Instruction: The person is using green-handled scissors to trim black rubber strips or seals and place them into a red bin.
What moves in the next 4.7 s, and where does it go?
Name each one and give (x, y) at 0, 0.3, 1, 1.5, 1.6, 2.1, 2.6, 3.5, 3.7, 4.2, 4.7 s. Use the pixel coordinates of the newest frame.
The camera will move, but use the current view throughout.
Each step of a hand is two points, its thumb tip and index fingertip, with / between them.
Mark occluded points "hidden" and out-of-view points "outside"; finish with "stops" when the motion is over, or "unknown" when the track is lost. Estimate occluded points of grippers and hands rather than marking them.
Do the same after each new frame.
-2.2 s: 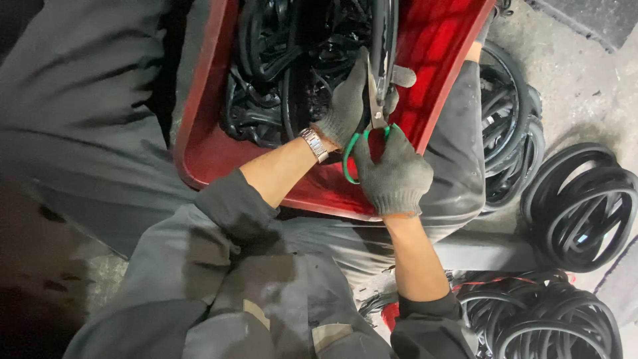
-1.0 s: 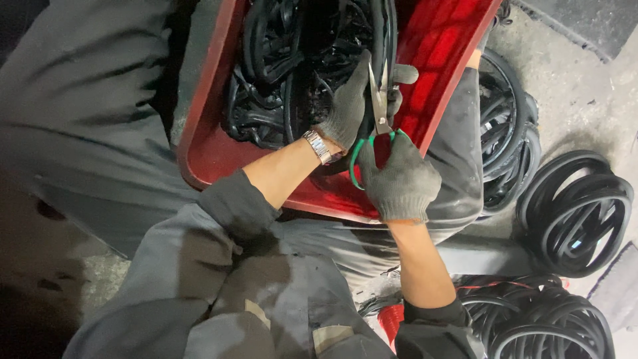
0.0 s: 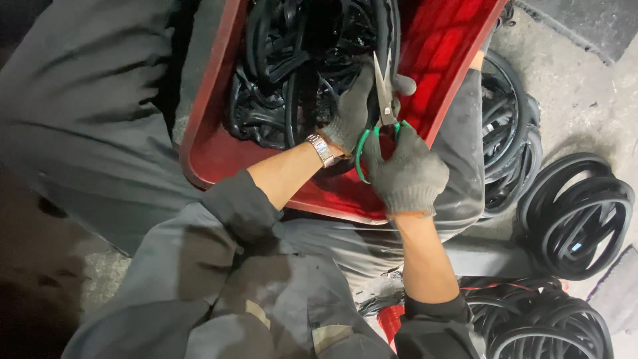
green-handled scissors: (387, 117) (389, 107) (381, 126) (389, 141) (384, 137) (382, 132) (381, 124) (384, 121) (386, 114) (393, 103) (395, 114)
black rubber seal ring: (385, 48) (384, 45) (367, 56) (405, 55) (399, 52) (400, 52) (394, 51) (392, 49) (392, 46) (393, 44) (387, 47)
left hand: (370, 59)/(401, 84) (370, 63)/(396, 76) (342, 25)/(399, 26) (381, 34)/(440, 33) (377, 38)/(429, 41) (386, 43)/(428, 52) (378, 52)/(419, 59) (376, 57)/(415, 73) (375, 57)/(410, 72) (379, 58)/(410, 71) (372, 53)/(402, 67)
right hand: (368, 134)/(390, 134) (372, 124)/(395, 128) (369, 143)/(388, 144) (368, 157)/(395, 153) (363, 152)/(389, 149) (362, 144)/(388, 147) (361, 141)/(384, 145) (364, 137)/(385, 139) (365, 130)/(389, 132) (372, 122)/(392, 122) (380, 131)/(399, 140)

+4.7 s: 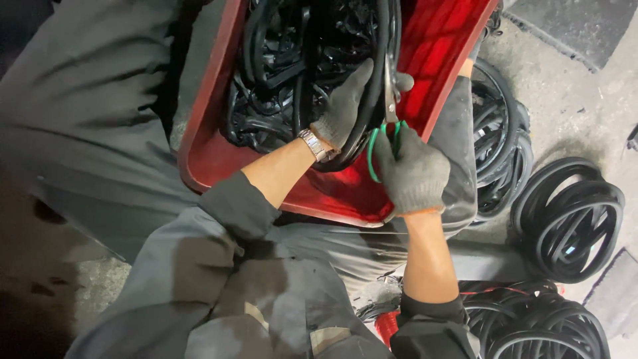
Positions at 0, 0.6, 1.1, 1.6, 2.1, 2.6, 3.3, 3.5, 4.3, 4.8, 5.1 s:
green-handled scissors: (391, 117) (377, 137) (380, 122) (382, 117) (381, 128) (384, 150) (380, 125) (383, 122) (386, 122) (393, 110) (390, 124)
black rubber seal ring: (383, 52) (382, 57) (383, 55) (379, 56) (368, 62) (400, 59) (394, 55) (395, 54) (396, 53) (392, 53) (390, 56)
left hand: (368, 58)/(397, 72) (369, 60)/(405, 60) (369, 68)/(402, 70) (365, 64)/(399, 71) (356, 45)/(396, 55) (383, 43)/(431, 38) (376, 57)/(408, 77) (376, 57)/(412, 59) (375, 69)/(405, 80) (374, 70)/(404, 73) (376, 65)/(407, 74)
right hand: (376, 133)/(396, 142) (359, 152)/(380, 154) (360, 138)/(382, 138) (364, 134)/(386, 144) (368, 146)/(386, 152) (360, 167)/(384, 162) (358, 139)/(383, 145) (363, 138)/(383, 140) (364, 137)/(386, 140) (375, 125)/(395, 135) (375, 138)/(392, 144)

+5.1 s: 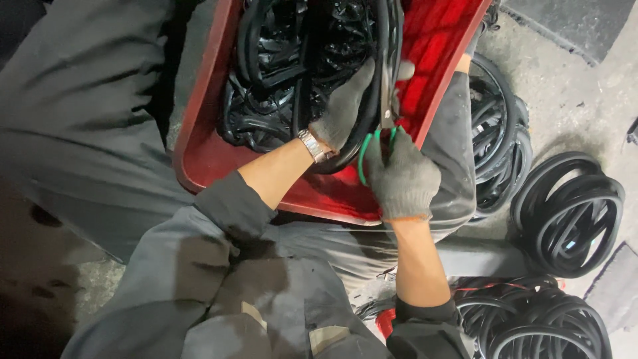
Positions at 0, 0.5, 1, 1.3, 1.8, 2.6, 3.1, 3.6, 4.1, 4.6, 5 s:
green-handled scissors: (387, 121) (378, 134) (378, 121) (385, 121) (389, 116) (385, 112) (385, 152) (377, 140) (370, 142) (376, 138) (373, 149)
black rubber seal ring: (385, 52) (384, 56) (379, 54) (379, 56) (386, 57) (370, 59) (403, 57) (398, 62) stops
left hand: (370, 61)/(403, 70) (370, 56)/(407, 50) (365, 59)/(394, 56) (369, 61)/(399, 64) (372, 65)/(402, 63) (351, 38)/(391, 33) (385, 47)/(431, 30) (382, 52)/(421, 52) (378, 45)/(418, 45) (378, 44)/(417, 43) (381, 49)/(414, 46)
right hand: (372, 135)/(389, 141) (360, 149)/(380, 151) (359, 137)/(380, 142) (370, 139)/(389, 148) (372, 132)/(394, 137) (375, 130)/(397, 140) (364, 169)/(387, 170) (359, 153)/(381, 156) (348, 157)/(376, 161) (358, 151)/(378, 154) (356, 162)/(376, 165)

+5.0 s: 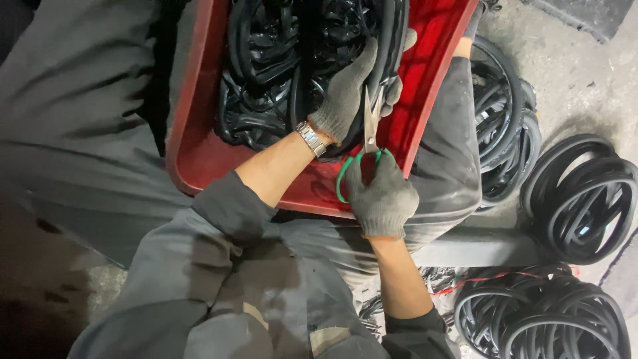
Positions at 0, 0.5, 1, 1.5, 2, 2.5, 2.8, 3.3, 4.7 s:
green-handled scissors: (370, 145) (374, 131) (375, 121) (385, 112) (395, 131) (387, 133) (361, 139) (357, 143) (365, 129)
black rubber seal ring: (389, 52) (389, 51) (388, 49) (384, 47) (397, 41) (389, 45) (362, 46) (361, 51) (368, 48)
left hand: (372, 40)/(408, 36) (378, 51)/(412, 45) (371, 53)/(407, 48) (371, 52)/(405, 56) (399, 95)/(373, 96) (364, 57)/(362, 54) (337, 11)/(383, 5) (342, 21)/(384, 10) (350, 44)/(392, 41)
right hand: (353, 158)/(373, 160) (353, 146)/(378, 150) (352, 137)/(380, 142) (369, 130)/(390, 139) (383, 144)/(396, 147) (375, 147)/(388, 152) (350, 156)/(366, 154) (340, 158)/(365, 157) (347, 144)/(368, 150)

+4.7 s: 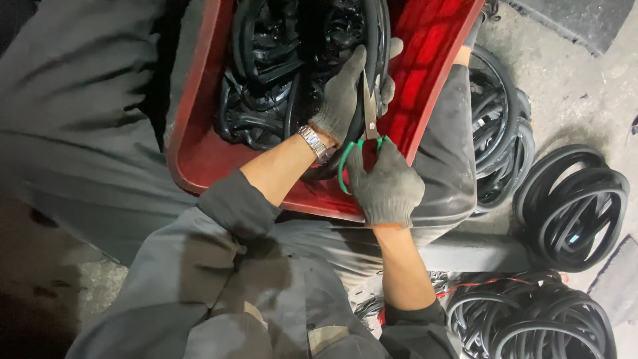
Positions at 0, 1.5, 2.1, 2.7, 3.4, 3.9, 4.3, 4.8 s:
green-handled scissors: (371, 132) (387, 99) (390, 106) (389, 83) (419, 97) (403, 141) (368, 146) (370, 127)
black rubber seal ring: (376, 52) (378, 49) (377, 52) (374, 53) (382, 69) (387, 55) (383, 51) (379, 50)
left hand: (359, 47)/(400, 46) (365, 64)/(389, 57) (364, 62)/(392, 61) (361, 61)/(389, 57) (337, 31)/(365, 31) (364, 3)/(416, 26) (366, 22)/(410, 13) (366, 22)/(410, 18)
right hand: (352, 146)/(373, 152) (371, 117)/(396, 125) (376, 122)/(399, 131) (375, 101)/(406, 115) (415, 110)/(413, 108) (395, 166)/(387, 157) (351, 160)/(376, 150) (349, 142)/(376, 143)

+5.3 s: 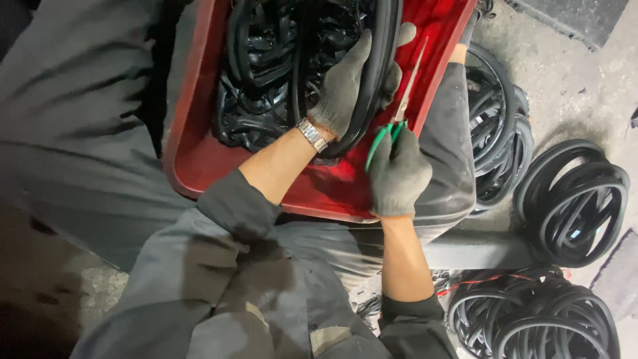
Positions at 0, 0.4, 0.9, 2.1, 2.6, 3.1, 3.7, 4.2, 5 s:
green-handled scissors: (399, 117) (368, 141) (369, 118) (357, 143) (369, 141) (329, 140) (323, 135) (352, 93) (332, 129)
black rubber seal ring: (380, 55) (380, 54) (375, 46) (332, 46) (335, 46) (329, 47) (321, 43) (345, 45) (337, 48)
left hand: (365, 32)/(410, 32) (364, 33)/(408, 34) (359, 32)/(402, 34) (314, 13)/outside (315, 15)/outside (308, 8)/outside outside/(321, 12) (329, 27)/(334, 10) (319, 20)/(317, 0)
right hand: (385, 130)/(392, 134) (353, 156)/(374, 153) (350, 130)/(373, 132) (347, 163)/(354, 158) (365, 156)/(351, 152) (319, 160)/(336, 146) (312, 154)/(326, 154) (342, 107)/(349, 118) (318, 146)/(331, 141)

